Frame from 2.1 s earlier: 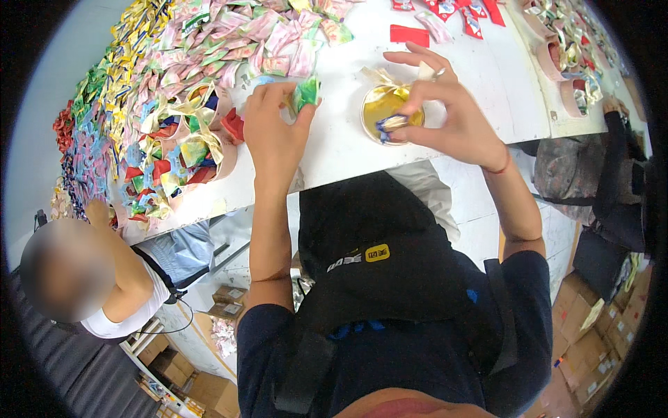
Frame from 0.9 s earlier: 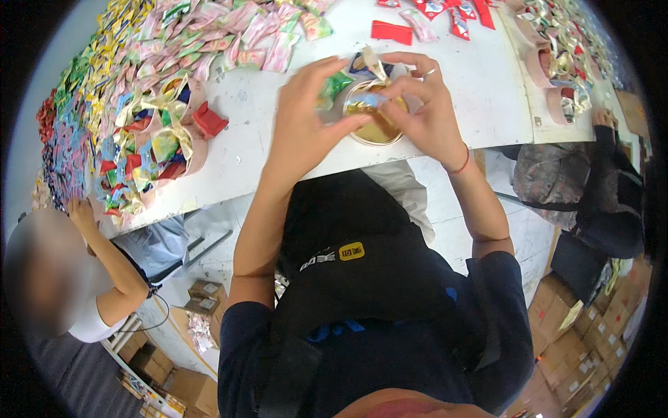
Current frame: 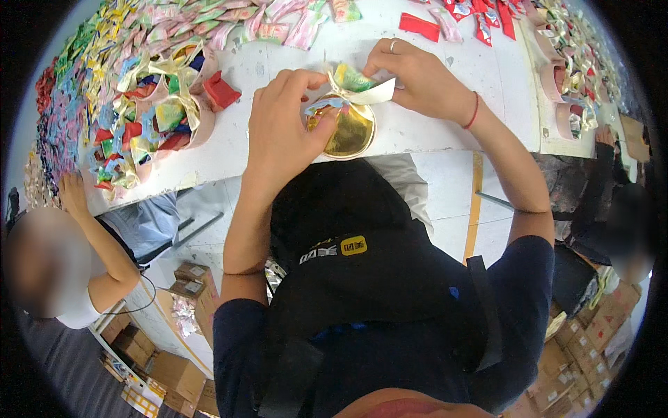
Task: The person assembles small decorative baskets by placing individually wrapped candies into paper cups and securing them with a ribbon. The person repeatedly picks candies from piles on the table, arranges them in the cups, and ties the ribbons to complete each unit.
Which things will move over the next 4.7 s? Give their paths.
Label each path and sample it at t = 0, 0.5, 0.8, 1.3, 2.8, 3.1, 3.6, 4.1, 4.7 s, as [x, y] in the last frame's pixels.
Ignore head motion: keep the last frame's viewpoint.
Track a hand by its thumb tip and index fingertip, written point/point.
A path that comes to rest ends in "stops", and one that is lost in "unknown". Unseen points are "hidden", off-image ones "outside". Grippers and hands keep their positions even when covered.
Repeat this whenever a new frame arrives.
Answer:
pink paper cup with gold ribbon: [344, 127] [340, 125] [348, 123] [351, 123] [360, 111] [354, 111] [368, 111] [372, 104] [380, 107]
green candy packet: [354, 78] [343, 113] [331, 110] [362, 91] stops
dark blue candy packet: [405, 57] [415, 59] [415, 59] hidden [396, 99] [372, 118] [385, 110] [385, 110] hidden
light blue cartoon candy packet: [325, 106] [310, 103] [302, 111] [314, 109] [338, 101] [334, 100] [351, 100] [344, 97] [350, 102]
dark red candy packet: [219, 91] [219, 91] [219, 91] [235, 96] [368, 110] [383, 90] stops
pink candy packet: [446, 23] [446, 23] [446, 23] [446, 23] [446, 23] [446, 23] [449, 30] [424, 64] [390, 114]
left hand: [332, 111]/[322, 92] [329, 99]/[323, 90] [340, 113]/[328, 91] [350, 110]/[334, 89] [359, 109]/[348, 64] [356, 110]/[350, 74] [367, 118]/[351, 78] [372, 110]/[357, 73] [388, 120]/[365, 74]
right hand: [380, 85]/[366, 69] [379, 117]/[355, 114] [355, 96]/[338, 80] [212, 107]/[235, 90] [412, 94]/[423, 86] [376, 124]/[381, 116] [443, 32]/[439, 12] [446, 67]/[440, 52] [385, 90]/[381, 80]

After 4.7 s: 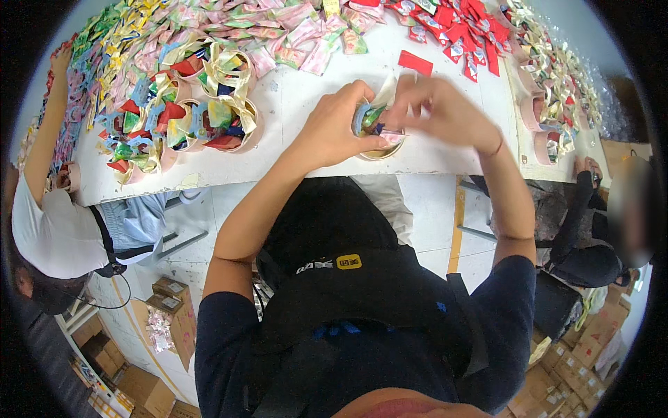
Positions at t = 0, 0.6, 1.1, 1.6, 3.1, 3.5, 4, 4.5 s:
pink paper cup with gold ribbon: [379, 132] [378, 135] [372, 136] [374, 122] [377, 133] [373, 131] [363, 126] [365, 124]
light blue cartoon candy packet: [360, 118] [361, 122] [358, 127] [355, 115] [367, 135] [364, 134] [339, 115] [340, 116]
yellow candy packet: hidden hidden hidden hidden outside outside [375, 143] [376, 139]
left hand: [385, 143]/[369, 102] [380, 143]/[368, 104] [373, 147]/[369, 105] [372, 136]/[370, 99] [372, 156]/[378, 112] [368, 155]/[373, 111] [350, 137]/[360, 102] [356, 137]/[354, 95]
right hand: [386, 115]/[383, 107] [393, 122]/[390, 108] [373, 140]/[375, 132] outside outside outside [391, 148]/[389, 138] [396, 143]/[394, 133]

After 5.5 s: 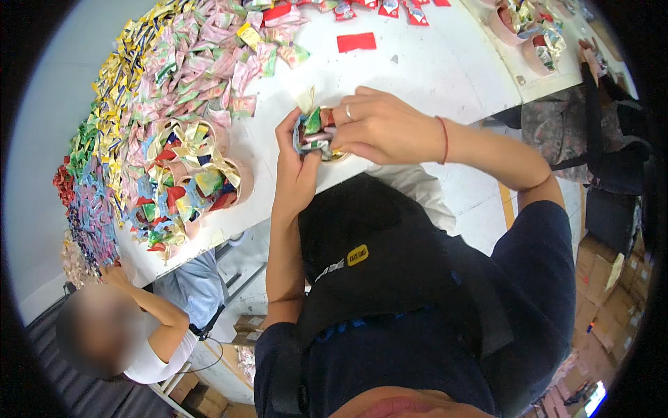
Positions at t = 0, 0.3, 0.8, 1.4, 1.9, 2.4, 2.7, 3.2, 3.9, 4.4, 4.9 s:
pink paper cup with gold ribbon: [324, 136] [332, 138] [500, 78] [516, 75] [530, 74] [529, 64] stops
green candy packet: [313, 121] [318, 123] [493, 61] hidden hidden hidden hidden hidden hidden hidden hidden
light blue cartoon candy packet: [299, 134] [297, 138] [478, 55] hidden hidden hidden hidden hidden hidden hidden hidden
dark red candy packet: [327, 117] [344, 117] [512, 76] hidden hidden hidden hidden hidden hidden hidden hidden
yellow candy packet: [341, 150] [339, 152] [497, 88] hidden hidden hidden hidden hidden hidden hidden hidden
pink paper cup with gold ribbon: [220, 186] [220, 186] [220, 186] [244, 163] [254, 151] [270, 143] [270, 141] [264, 142] [260, 135] [262, 134] [268, 131]
flat red candy packet: [356, 42] [356, 42] [356, 42] [356, 42] [356, 42] [356, 42] [353, 49] [268, 150] [268, 131] stops
left hand: [317, 152]/[294, 111] [350, 161]/[277, 114] [390, 134]/[346, 79] [278, 182]/[263, 176] [253, 158]/[219, 146] [277, 144]/[239, 112] [273, 146]/[246, 114] [273, 143]/[237, 106] [279, 134]/[252, 114] [283, 137]/[262, 112] [286, 130]/[264, 106]
right hand: [347, 161]/[332, 141] [344, 173]/[355, 86] [470, 99]/[519, 62] [419, 55]/[435, 29] [529, 68]/[553, 70] [447, 55]/[462, 28] [363, 54]/[345, 44] [281, 142]/[273, 138] outside [203, 7]/[201, 3] outside

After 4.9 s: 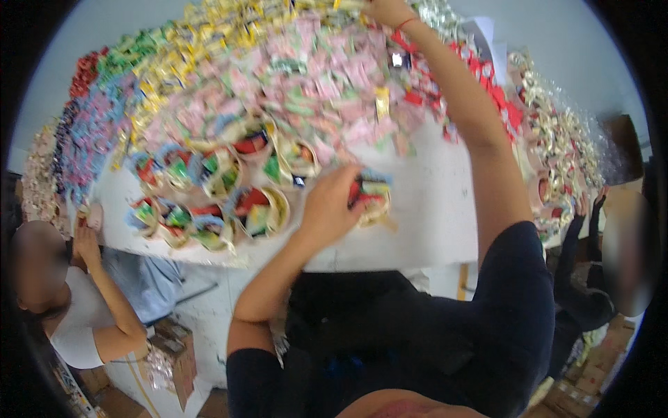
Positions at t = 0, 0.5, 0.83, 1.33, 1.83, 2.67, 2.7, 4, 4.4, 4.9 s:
pink paper cup with gold ribbon: [369, 201] [375, 197] [364, 209] [368, 204] [360, 211] [363, 204] [366, 205] [360, 197] stops
yellow candy packet: [353, 4] [382, 221] [377, 224] [382, 211] [371, 222] [353, 222] [354, 222] hidden hidden [347, 201]
pink candy packet: hidden hidden hidden hidden hidden [377, 131] [394, 161] hidden hidden hidden
white and green candy packet: hidden hidden hidden hidden hidden hidden hidden hidden [380, 212] [381, 187]
left hand: [366, 201]/[363, 171] [367, 201]/[364, 169] [375, 221]/[363, 163] [361, 222]/[353, 218] [359, 229]/[353, 221] [357, 222]/[353, 210] [358, 222]/[354, 210] [356, 211]/[352, 209] [355, 205]/[353, 201] [363, 223]/[354, 211]
right hand: [363, 12]/[367, 8] [390, 222]/[387, 208] [379, 221]/[381, 209] [371, 208]/[383, 199] [368, 217]/[368, 205] [371, 138]/[364, 122] [381, 160]/[374, 144] [437, 18]/[443, 23] [396, 208]/[407, 203] [389, 191]/[399, 186]

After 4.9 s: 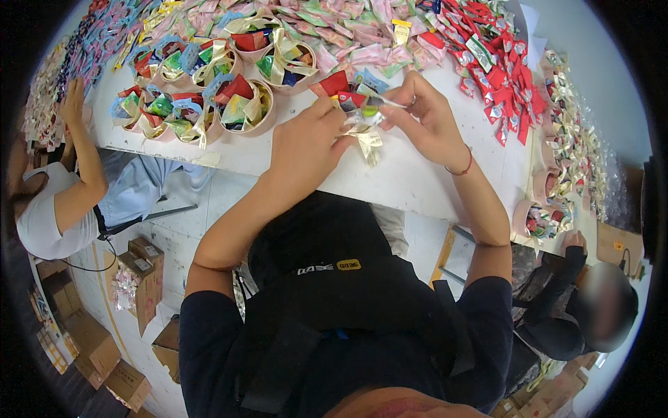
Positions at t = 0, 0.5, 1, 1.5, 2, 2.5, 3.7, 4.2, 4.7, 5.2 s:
pink paper cup with gold ribbon: [355, 109] [356, 115] [351, 119] [350, 118] [358, 129] [497, 209] hidden hidden hidden hidden
flat red candy packet: [351, 99] [351, 99] [351, 99] [351, 99] [351, 99] [511, 209] hidden hidden hidden hidden
yellow candy packet: [335, 101] [335, 107] [332, 110] [335, 117] [335, 117] [509, 199] hidden hidden hidden hidden
white and green candy packet: [378, 102] [360, 109] [357, 120] [360, 133] [356, 136] [497, 214] hidden hidden hidden hidden
pink paper cup with gold ribbon: [245, 106] [245, 106] [245, 106] [245, 106] [245, 106] [245, 106] [332, 121] [331, 120] [334, 109] [336, 112]
pink candy packet: hidden hidden hidden hidden hidden hidden [374, 66] [346, 129] [338, 119] [345, 115]
left hand: [350, 142]/[343, 125] [354, 149]/[351, 141] [350, 151]/[350, 143] [346, 151]/[348, 143] [344, 155]/[343, 148] [305, 127]/[302, 106] [331, 133]/[301, 91] [328, 122]/[327, 100] [321, 126]/[330, 120] [345, 128]/[334, 118]
right hand: [385, 109]/[398, 106] [370, 113]/[383, 113] [365, 125]/[369, 110] [368, 136]/[355, 122] [370, 173]/[390, 103] [470, 211]/[525, 212] [373, 76]/[379, 73] [355, 132]/[346, 123] [347, 124]/[347, 113] [476, 84]/[488, 84]

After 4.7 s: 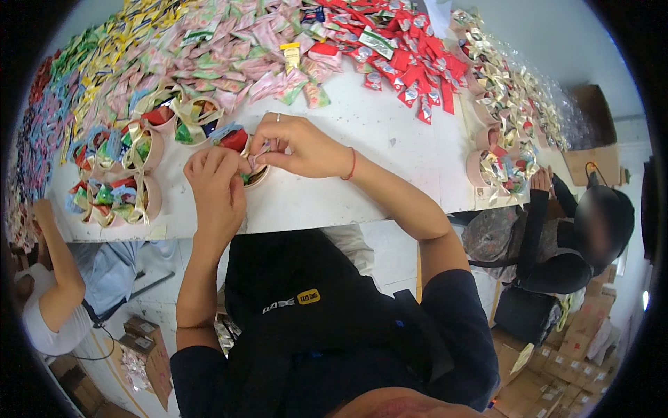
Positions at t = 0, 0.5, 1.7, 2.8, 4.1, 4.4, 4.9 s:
pink candy packet: [254, 162] [255, 158] hidden [249, 139] [246, 134] stops
flat red candy packet: hidden [404, 70] [254, 166] [252, 159] [250, 143] stops
yellow candy packet: hidden hidden hidden [284, 65] [264, 166] [262, 163] [257, 152]
white and green candy packet: hidden hidden hidden hidden hidden outside [264, 164]
left hand: [239, 174]/[243, 166] [261, 169]/[247, 163] [258, 174]/[244, 156] [263, 172]/[252, 157] [256, 180]/[248, 158] [256, 178]/[250, 155] [243, 166]/[245, 146]
right hand: [260, 165]/[257, 155] [385, 75]/[399, 70] [271, 165]/[258, 160] [278, 60]/[276, 57] outside outside [271, 166]/[270, 153]

